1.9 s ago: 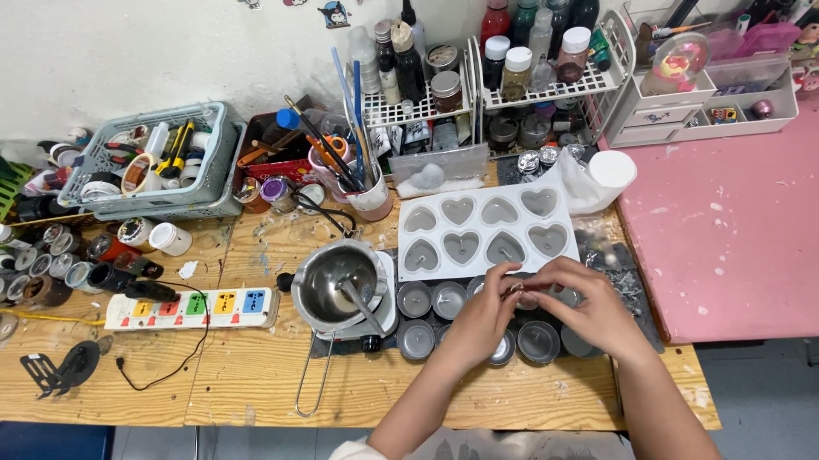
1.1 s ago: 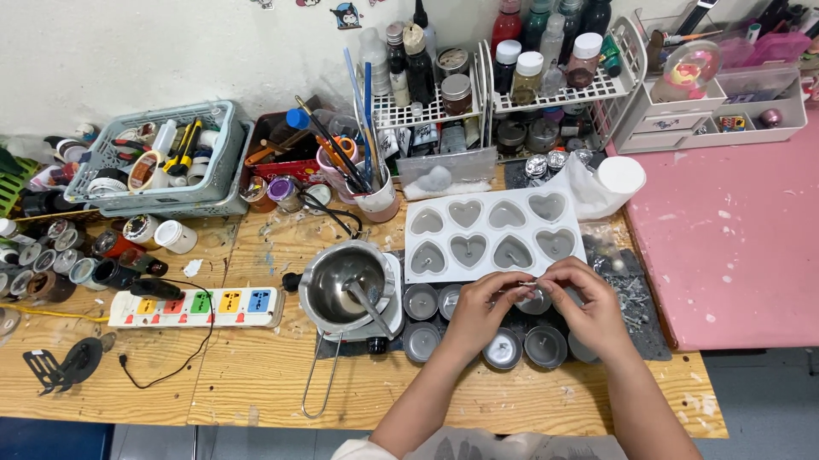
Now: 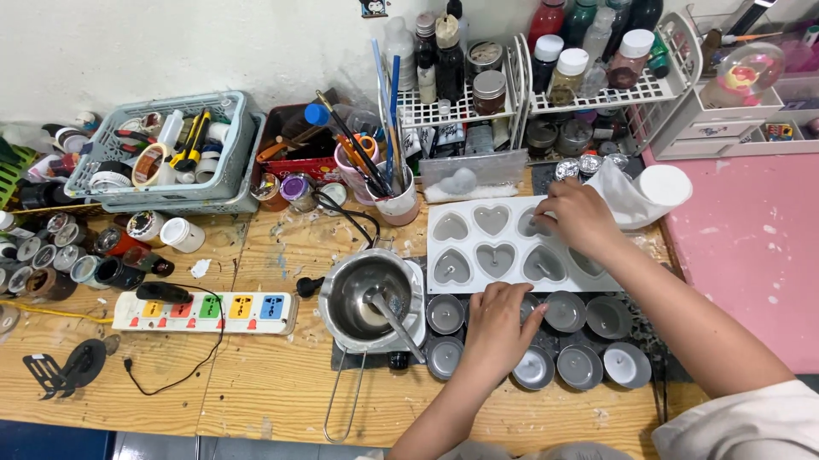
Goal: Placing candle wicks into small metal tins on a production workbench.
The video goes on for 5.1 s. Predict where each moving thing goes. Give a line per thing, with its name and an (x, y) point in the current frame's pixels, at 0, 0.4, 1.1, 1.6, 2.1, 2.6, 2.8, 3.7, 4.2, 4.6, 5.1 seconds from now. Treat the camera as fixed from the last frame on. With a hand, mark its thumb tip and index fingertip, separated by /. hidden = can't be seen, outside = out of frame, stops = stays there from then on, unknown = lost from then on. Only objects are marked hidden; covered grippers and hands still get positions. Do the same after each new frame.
short candle wick with metal base: hidden hidden hidden hidden hidden (672, 327) (673, 331) (616, 329) (636, 298) (585, 223) (574, 220)
left hand: (545, 311)/(528, 288) (545, 310)/(527, 288) (544, 311)/(526, 289) (545, 315)/(531, 289) (593, 344)/(588, 320) (636, 359)/(630, 335) (640, 358)/(643, 323) (595, 335)/(598, 328) (588, 327)/(588, 317) (561, 317)/(560, 309) (567, 324)/(566, 310)
right hand: (539, 223)/(542, 216) (536, 221)/(540, 216) (537, 225)/(539, 219) (570, 214)/(572, 207) (674, 316)/(675, 303) (672, 325)/(675, 319) (680, 333)/(679, 323) (626, 328)/(621, 321) (641, 296)/(638, 288) (584, 224)/(587, 217) (578, 224)/(578, 218)

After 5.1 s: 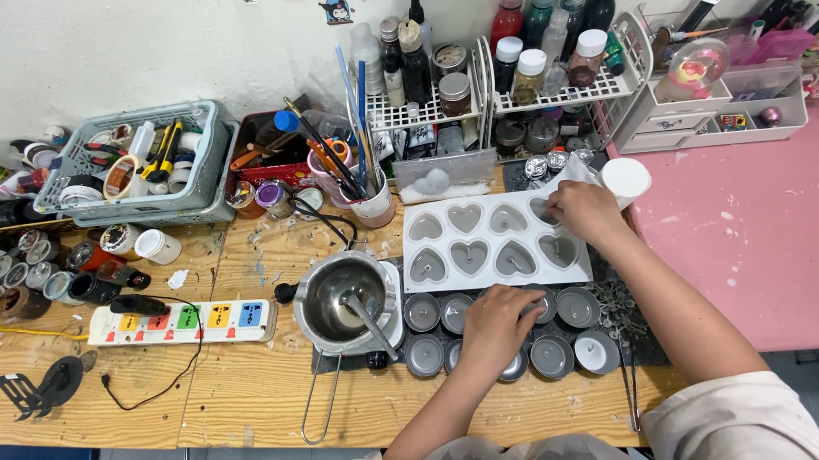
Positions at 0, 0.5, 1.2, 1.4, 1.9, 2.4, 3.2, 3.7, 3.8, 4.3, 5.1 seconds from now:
short candle wick with metal base: hidden hidden hidden hidden hidden hidden (617, 343) (562, 350) (553, 348) (514, 319) (470, 219)
left hand: (541, 311)/(540, 297) (543, 312)/(540, 299) (549, 317)/(543, 301) (548, 320)/(545, 302) (582, 336)/(583, 311) (621, 330)/(620, 307) (604, 341)/(608, 333) (560, 357)/(564, 337) (552, 355)/(554, 337) (513, 325)/(502, 298) (481, 313)/(469, 293)
right hand: (553, 216)/(553, 209) (555, 217)/(553, 211) (562, 217)/(562, 209) (587, 222)/(582, 212) (653, 311)/(652, 299) (634, 316)/(638, 306) (619, 351)/(625, 346) (566, 357)/(571, 342) (561, 351)/(561, 339) (531, 323)/(528, 314) (470, 221)/(474, 214)

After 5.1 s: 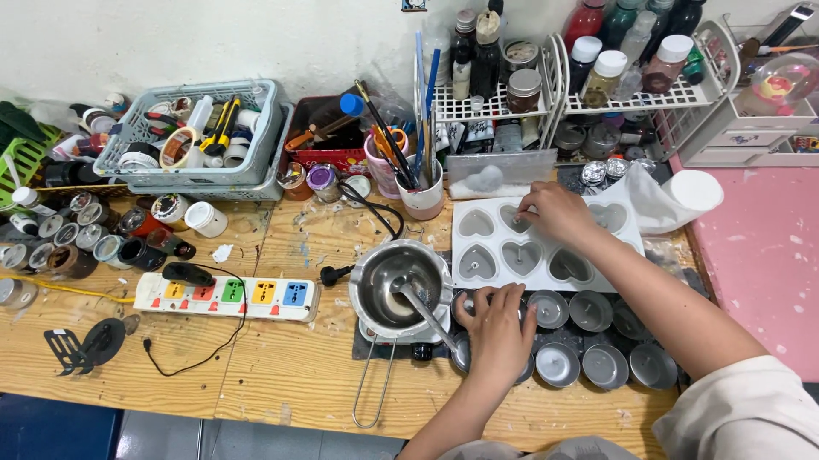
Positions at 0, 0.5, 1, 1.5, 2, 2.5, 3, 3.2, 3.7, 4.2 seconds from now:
short candle wick with metal base: hidden hidden hidden hidden hidden hidden hidden hidden (686, 325) (703, 344)
left hand: (532, 311)/(520, 289) (537, 311)/(519, 287) (538, 310)/(521, 288) (540, 313)/(523, 289) (554, 325)/(551, 297) (632, 348)/(634, 326) (665, 326)/(676, 316) (662, 320)/(664, 317) (665, 313)/(669, 309) (705, 326)/(703, 320)
right hand: (519, 219)/(523, 212) (518, 222)/(521, 217) (520, 221)/(521, 217) (524, 220)/(526, 217) (614, 245)/(617, 237) (706, 330)/(706, 315) (688, 329)/(694, 316) (700, 334)/(702, 316) (694, 333)/(702, 324) (708, 355)/(718, 344)

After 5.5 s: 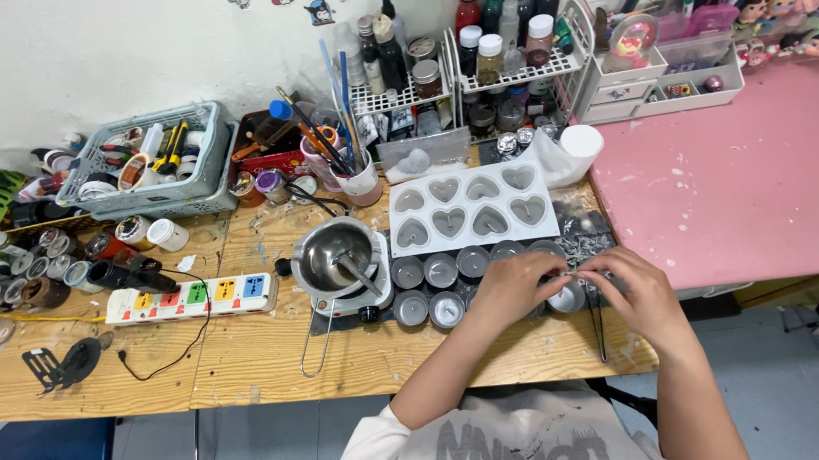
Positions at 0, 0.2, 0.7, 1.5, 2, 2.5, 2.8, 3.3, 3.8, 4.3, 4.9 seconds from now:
short candle wick with metal base: (571, 272) (549, 277) (498, 269) (405, 195) (407, 197) stops
left hand: (569, 281)/(561, 269) (548, 284)/(543, 273) (500, 273)/(493, 265) (455, 259)/(444, 249) (457, 259)/(447, 248) (459, 259)/(448, 249) (460, 260)/(450, 250) (462, 261)/(455, 247) (483, 274)/(481, 260) (473, 266)/(472, 260) (487, 279)/(484, 269)
right hand: (585, 279)/(585, 268) (566, 281)/(566, 271) (517, 267)/(515, 261) (412, 197)/(412, 194) (413, 200)/(413, 197) (412, 193)/(415, 196) (415, 192)/(417, 192) (432, 187)/(436, 179) (528, 253)/(532, 270) (556, 264)/(556, 277) (584, 267)/(577, 273)

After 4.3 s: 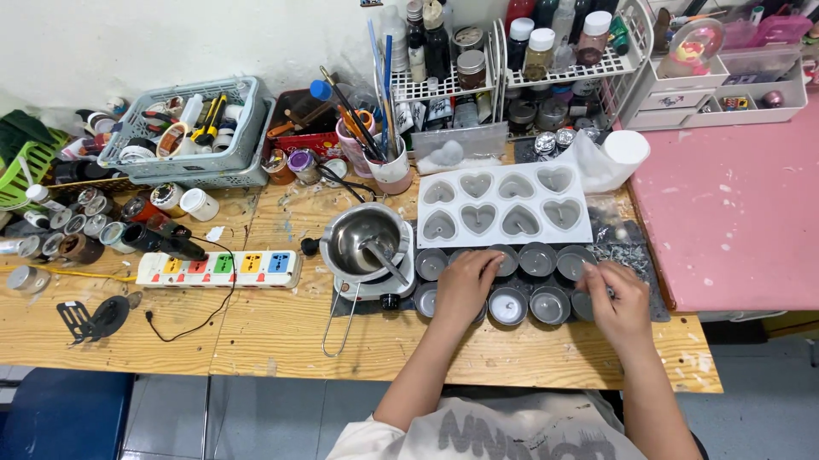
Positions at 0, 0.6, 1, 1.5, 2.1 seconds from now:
small clear plastic bag of metal pieces: (616, 229) (616, 229) (609, 220) (611, 210) (610, 239)
left hand: (499, 261)/(499, 255) (513, 276)/(511, 266) (502, 270)/(504, 261) (492, 271)/(496, 262) (546, 275)/(547, 257)
right hand: (587, 267)/(585, 280) (615, 272)/(606, 277) (605, 222)/(621, 211) (629, 209)/(639, 216) (630, 243)/(635, 246)

